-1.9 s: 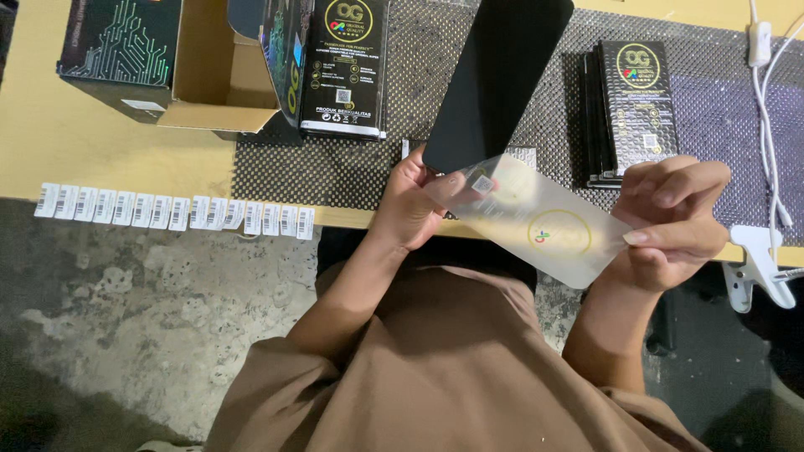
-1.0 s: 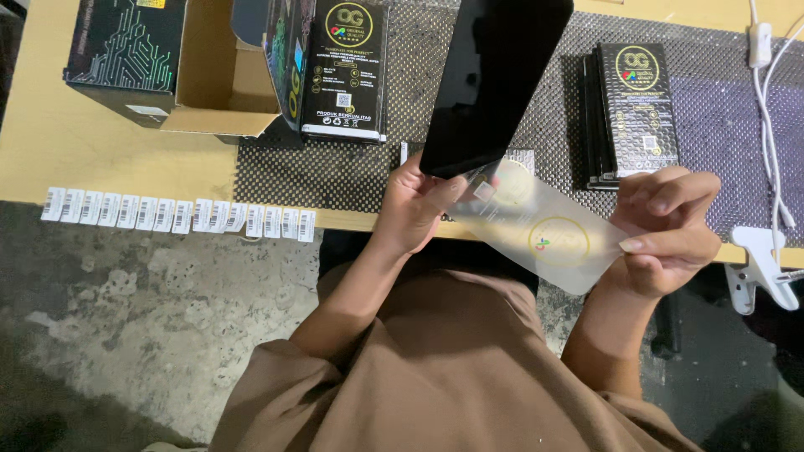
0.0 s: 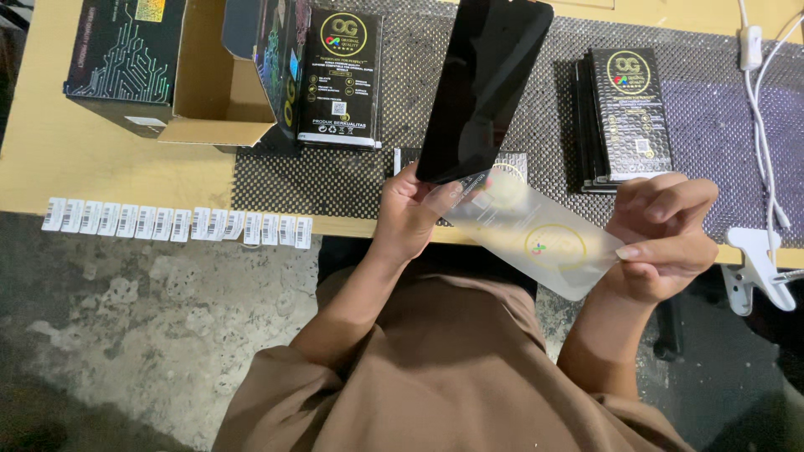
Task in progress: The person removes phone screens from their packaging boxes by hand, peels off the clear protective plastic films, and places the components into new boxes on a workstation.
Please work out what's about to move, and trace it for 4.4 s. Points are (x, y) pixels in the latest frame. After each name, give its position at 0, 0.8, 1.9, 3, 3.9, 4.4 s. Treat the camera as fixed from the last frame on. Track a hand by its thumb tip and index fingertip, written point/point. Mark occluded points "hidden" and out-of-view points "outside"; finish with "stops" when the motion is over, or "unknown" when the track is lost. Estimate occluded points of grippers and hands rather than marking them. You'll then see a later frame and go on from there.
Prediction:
black phone screen with orange flex cable: (481, 90) (517, 112) stops
clear protective film with OG logo: (528, 235) (538, 133) (516, 111) stops
left hand: (460, 187)/(462, 165) (474, 200)/(478, 184) (484, 198)/(483, 187) (483, 198)/(480, 183) (484, 196)/(478, 164) (482, 199)/(472, 160)
right hand: (637, 265)/(626, 248) (646, 92)/(640, 87) (493, 226)/(482, 181) (497, 196)/(494, 167) (500, 180)/(506, 152) (500, 178)/(504, 160)

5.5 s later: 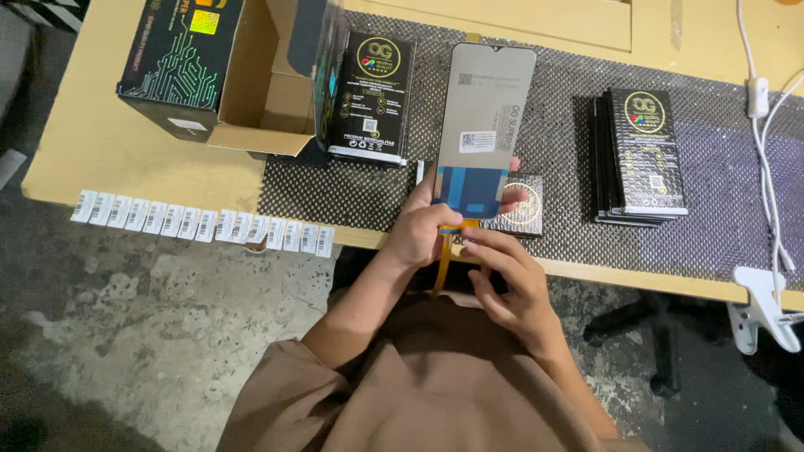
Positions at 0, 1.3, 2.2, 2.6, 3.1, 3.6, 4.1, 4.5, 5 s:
black phone screen with orange flex cable: (484, 132) (501, 143) (508, 161) (501, 171) (496, 169) (505, 169) (502, 164) (510, 146) (598, 203)
white barcode sticker: (324, 242) (322, 238) (536, 173) (511, 159) (512, 152) (509, 149) (500, 148) (509, 128) hidden
left hand: (469, 217)/(483, 154) (476, 232)/(502, 156) (475, 231)/(480, 181) (476, 225)/(488, 190) (474, 224)/(482, 180) (477, 223)/(490, 193) (486, 219)/(514, 184) (476, 213)/(506, 176) (511, 253)/(567, 203)
right hand: (470, 268)/(464, 243) (335, 301)/(325, 242) (522, 207)/(541, 183) (502, 154)/(526, 153) (501, 147)/(523, 140) (505, 143)/(603, 84) (539, 176)/(593, 136) (520, 313)/(529, 282) (572, 298)/(601, 213)

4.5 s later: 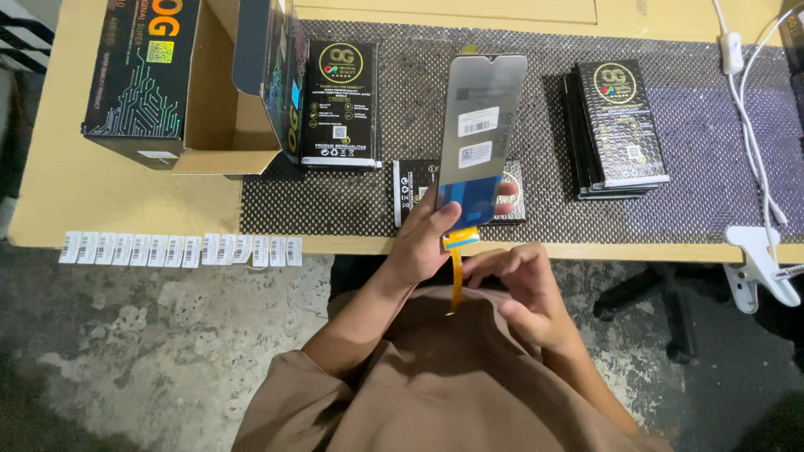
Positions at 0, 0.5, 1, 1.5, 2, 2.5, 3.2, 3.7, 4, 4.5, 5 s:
black phone screen with orange flex cable: (479, 141) (573, 186) (616, 204) (662, 206) (660, 174) (563, 170) hidden hidden hidden hidden hidden
clear protective film with OG logo: hidden (573, 186) (616, 204) (662, 206) (660, 174) (563, 170) hidden hidden hidden hidden hidden
black OG bubble sleeve: (446, 191) (446, 191) (446, 191) (485, 214) (494, 221) (509, 210) (535, 192) (686, 110) (639, 121) (622, 129) (637, 128)
black OG bubble sleeve: (340, 102) (340, 102) (340, 102) (340, 102) (340, 102) (340, 102) (340, 102) (340, 102) (348, 128) (377, 120) (487, 183)
left hand: (454, 211)/(480, 170) (496, 245)/(541, 190) (490, 245)/(495, 162) (493, 255)/(499, 176) (505, 256)/(514, 175) (526, 245)/(508, 146) (505, 198)/(487, 126) (374, 173)/(378, 118) (351, 180)/(372, 136) (361, 178)/(351, 147) (442, 197)/(427, 147)
right hand: (510, 305)/(517, 272) (558, 283)/(578, 195) (606, 242)/(623, 214) (653, 243)/(671, 211) (637, 219)/(669, 181) (575, 216)/(573, 175) (505, 251)/(529, 201) (695, 131)/(721, 108) (656, 140)/(679, 119) (634, 145)/(666, 115) (580, 195)/(611, 153)

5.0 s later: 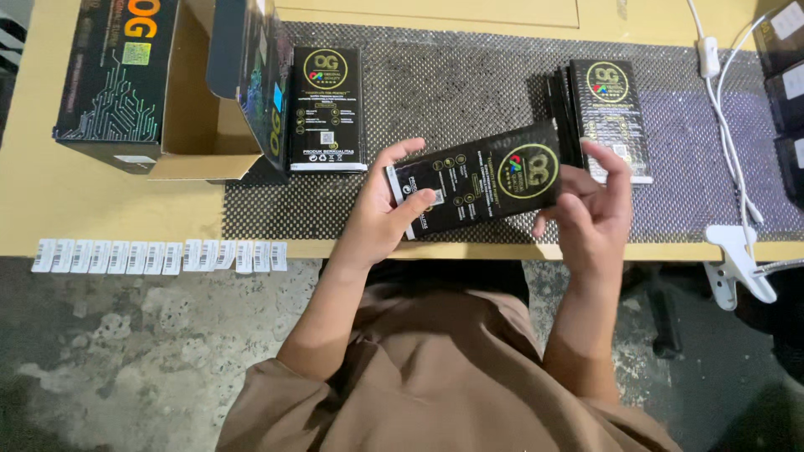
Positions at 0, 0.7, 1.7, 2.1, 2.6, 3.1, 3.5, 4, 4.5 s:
black OG bubble sleeve: (475, 180) (476, 196) (470, 188) (459, 183) stops
black phone screen: hidden hidden (648, 203) (571, 197) (520, 135) (502, 133) (494, 130) (487, 120) (478, 118)
clear protective film with OG logo: hidden hidden (648, 203) (571, 197) (520, 135) (502, 133) (493, 126) (475, 174) (463, 234)
left hand: (430, 194)/(415, 144) (434, 219)/(436, 148) (458, 230)/(423, 140) (452, 231)/(466, 193) (477, 227)/(476, 213) (484, 218)/(488, 189) (479, 218)/(481, 201) (481, 210)/(477, 197) (479, 211)/(477, 204)
right hand: (567, 191)/(597, 149) (553, 211)/(552, 203) (692, 243)/(689, 214) (642, 201)/(604, 230) (599, 65)/(583, 62) (557, 42)/(565, 55) (502, 121)/(519, 147) (481, 219)/(487, 216) (470, 295)/(473, 290)

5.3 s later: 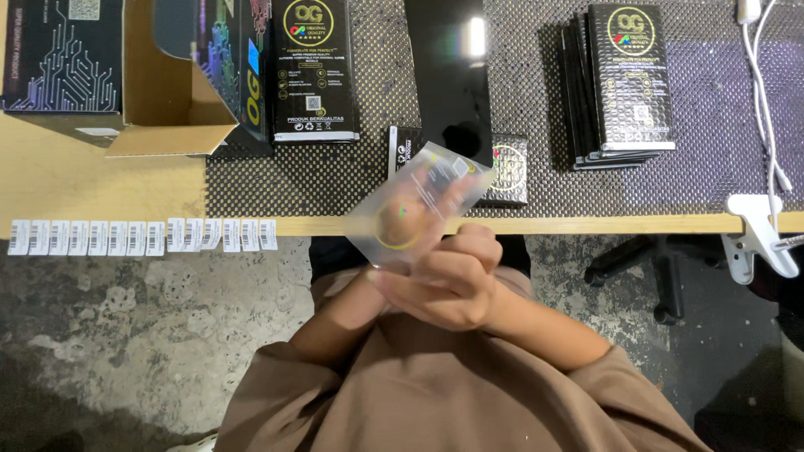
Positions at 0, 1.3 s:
black phone screen: (450, 75) (436, 65)
clear protective film with OG logo: (418, 205) (396, 176)
left hand: (450, 191)/(450, 252) (432, 176)/(412, 164)
right hand: (385, 281)/(383, 288) (275, 196)/(291, 215)

